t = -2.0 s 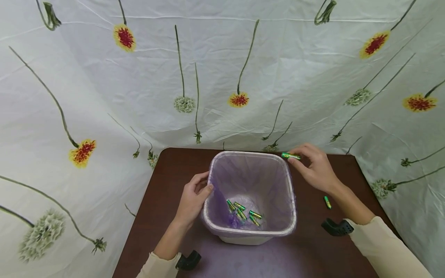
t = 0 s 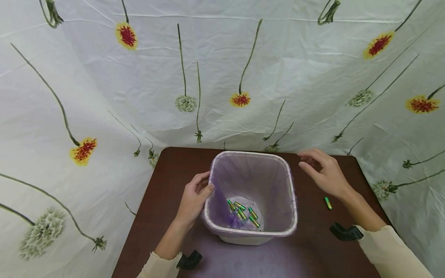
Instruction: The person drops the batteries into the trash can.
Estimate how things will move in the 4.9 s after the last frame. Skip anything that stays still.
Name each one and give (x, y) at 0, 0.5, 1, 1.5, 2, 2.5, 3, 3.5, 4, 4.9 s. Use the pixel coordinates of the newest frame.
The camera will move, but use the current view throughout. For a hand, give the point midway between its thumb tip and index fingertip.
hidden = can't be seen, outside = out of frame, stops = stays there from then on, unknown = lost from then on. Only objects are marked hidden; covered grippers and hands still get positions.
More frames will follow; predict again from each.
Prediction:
green and gold battery: (328, 203) (328, 203) (328, 203) (328, 203) (328, 203) (328, 203) (328, 202) (329, 202) (330, 202) (314, 177)
right hand: (289, 160) (300, 162) (307, 165) (312, 171) (317, 180) (319, 188) (320, 199) (319, 202) (320, 200) (303, 176)

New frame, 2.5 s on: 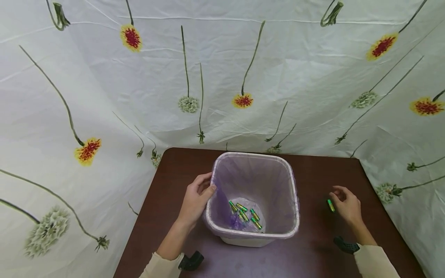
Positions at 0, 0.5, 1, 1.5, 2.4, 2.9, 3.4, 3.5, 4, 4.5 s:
green and gold battery: (331, 205) (331, 204) (332, 204) (333, 204) (316, 178) (310, 161) (294, 159) (291, 160) (276, 160) (265, 163)
right hand: (322, 190) (323, 202) (322, 204) (323, 202) (305, 177) (297, 160) (282, 160) (278, 160) (262, 162) (252, 164)

